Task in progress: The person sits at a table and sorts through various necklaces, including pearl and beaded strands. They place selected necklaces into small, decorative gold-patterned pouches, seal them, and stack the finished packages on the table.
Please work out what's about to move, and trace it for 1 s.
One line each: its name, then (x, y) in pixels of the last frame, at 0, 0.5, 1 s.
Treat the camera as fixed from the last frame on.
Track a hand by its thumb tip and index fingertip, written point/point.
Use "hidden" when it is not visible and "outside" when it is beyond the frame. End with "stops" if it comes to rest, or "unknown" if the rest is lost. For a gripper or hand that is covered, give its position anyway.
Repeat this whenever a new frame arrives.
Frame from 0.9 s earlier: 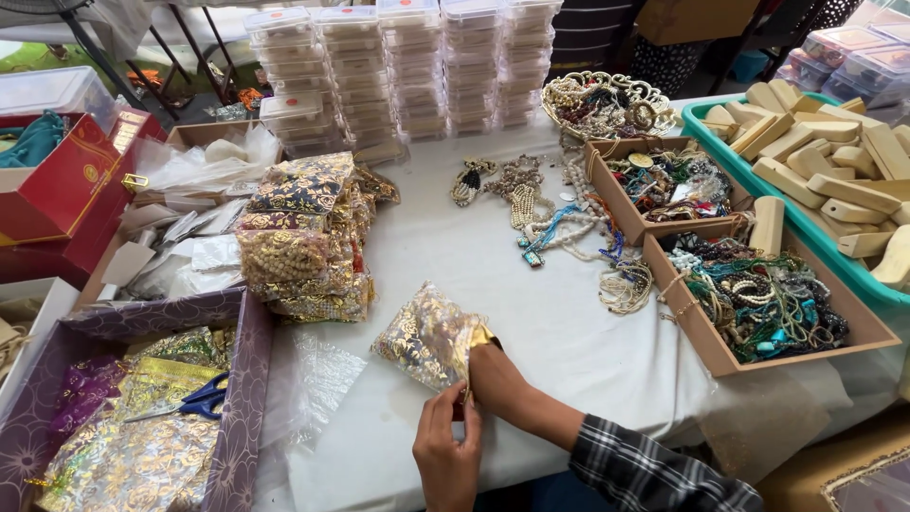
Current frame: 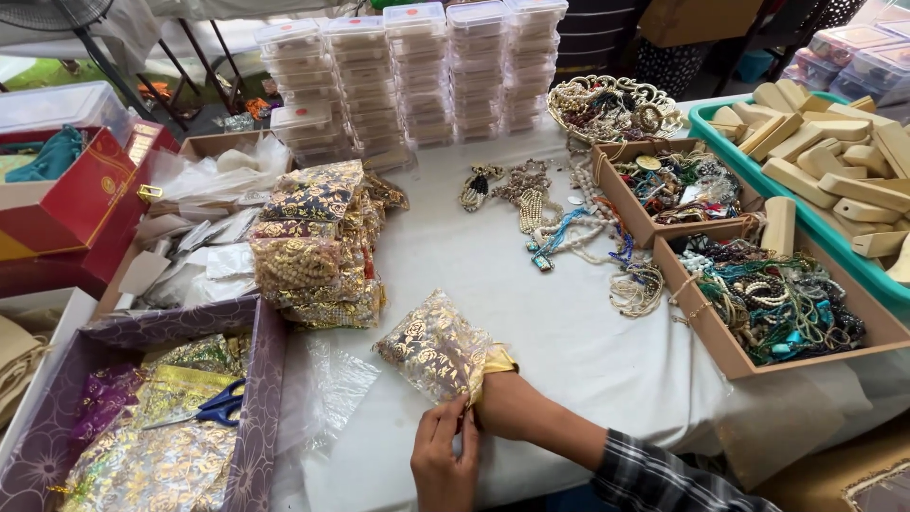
gold-patterned sheer pouch: (441, 351) (453, 360) (481, 342)
left hand: (468, 415)/(462, 394) (450, 428)/(462, 394) (421, 300)/(429, 282)
right hand: (475, 412)/(469, 405) (555, 366)/(521, 361) (518, 289)/(510, 281)

